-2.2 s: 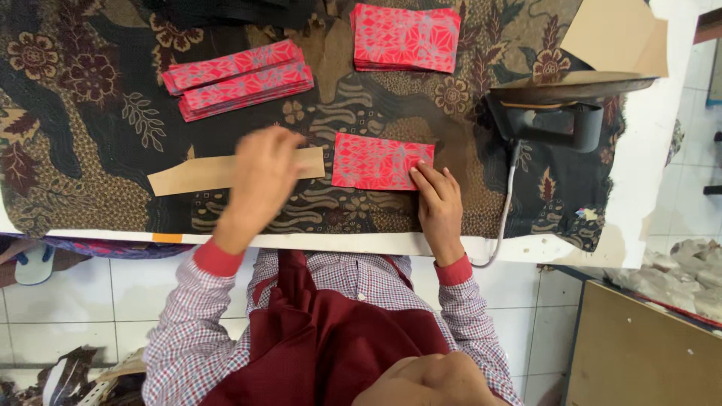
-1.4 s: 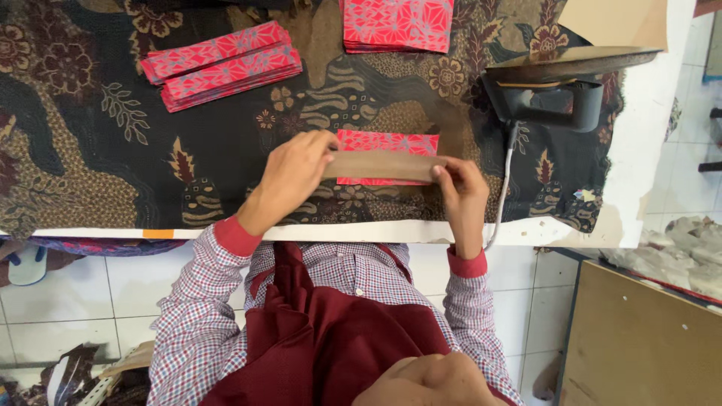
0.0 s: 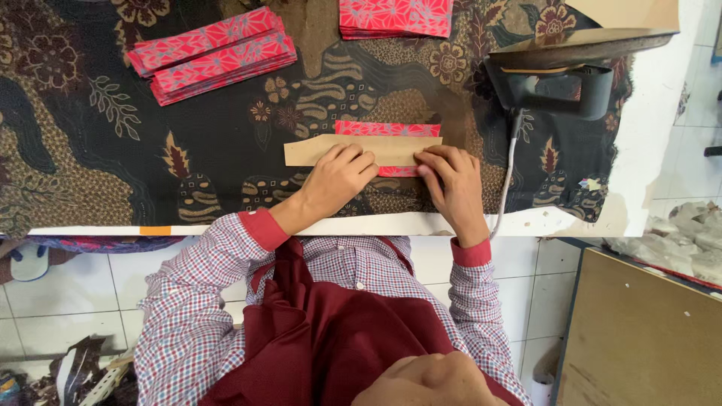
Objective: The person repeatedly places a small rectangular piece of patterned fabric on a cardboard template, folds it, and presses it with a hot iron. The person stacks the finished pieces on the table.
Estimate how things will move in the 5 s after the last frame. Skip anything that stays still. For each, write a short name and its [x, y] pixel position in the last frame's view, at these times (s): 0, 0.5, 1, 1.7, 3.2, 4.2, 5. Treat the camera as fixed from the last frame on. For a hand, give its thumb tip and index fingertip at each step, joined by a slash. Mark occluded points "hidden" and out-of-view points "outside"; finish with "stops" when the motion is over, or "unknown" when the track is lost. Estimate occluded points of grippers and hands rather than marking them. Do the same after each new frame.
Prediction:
tan cardboard template strip: [363, 150] [366, 149] [367, 152] [363, 154] [358, 155] [357, 155] [346, 151]
clothes iron: [564, 72] [564, 72] [564, 72] [564, 72] [428, 133] [444, 177] [392, 169]
left hand: [365, 178]/[372, 169] [368, 166]/[363, 154] [358, 151]/[374, 129] [395, 172]/[407, 137] [354, 171]/[351, 157] [345, 166]/[340, 162] [316, 159]/[317, 131]
right hand: [421, 168]/[420, 155] [421, 166]/[425, 160] [422, 161]/[429, 140] [423, 162]/[419, 145] [415, 146]/[447, 133] [434, 194]/[460, 182] [371, 186]/[402, 175]

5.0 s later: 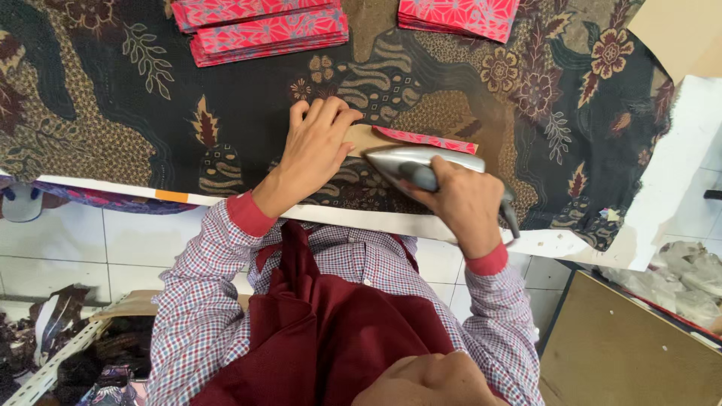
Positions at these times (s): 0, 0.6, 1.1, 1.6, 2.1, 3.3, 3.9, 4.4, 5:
tan cardboard template strip: [384, 143] [393, 145] [362, 140] [229, 128] stops
clothes iron: [433, 174] [608, 127] [608, 131] [608, 131] [608, 131] [608, 131] [608, 131] [609, 129] [493, 169]
left hand: [351, 146]/[359, 117] [352, 143]/[363, 124] [313, 126]/[331, 117] [337, 152]/[345, 143] [396, 166]/[401, 156] [396, 145]/[406, 134] [416, 171]/[438, 142] [420, 171]/[440, 143] [397, 147]/[406, 135]
right hand: [403, 184]/[437, 179] [579, 163]/[588, 157] [457, 170]/[466, 171] [451, 182]/[452, 170] [430, 179]/[454, 146] [457, 154]/[469, 159] [462, 157]/[472, 162] [594, 155]/[607, 153] [471, 181]/[503, 177]

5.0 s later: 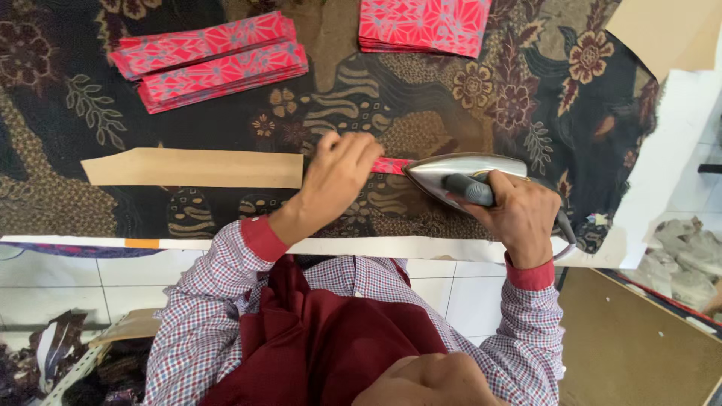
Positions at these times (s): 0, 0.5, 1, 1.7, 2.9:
red patterned fabric piece: [395, 166] [382, 167] [380, 168] [385, 167] [371, 167]
clothes iron: [474, 185] [461, 179] [460, 179] [462, 179] [436, 176]
left hand: [371, 167]/[379, 154] [360, 173]/[347, 153] [363, 168]/[340, 155] [359, 166]/[345, 159] [346, 174]/[359, 157]
right hand: [453, 196]/[486, 190] [443, 193]/[476, 187] [445, 194]/[477, 189] [443, 193]/[477, 188] [409, 183]/[448, 181]

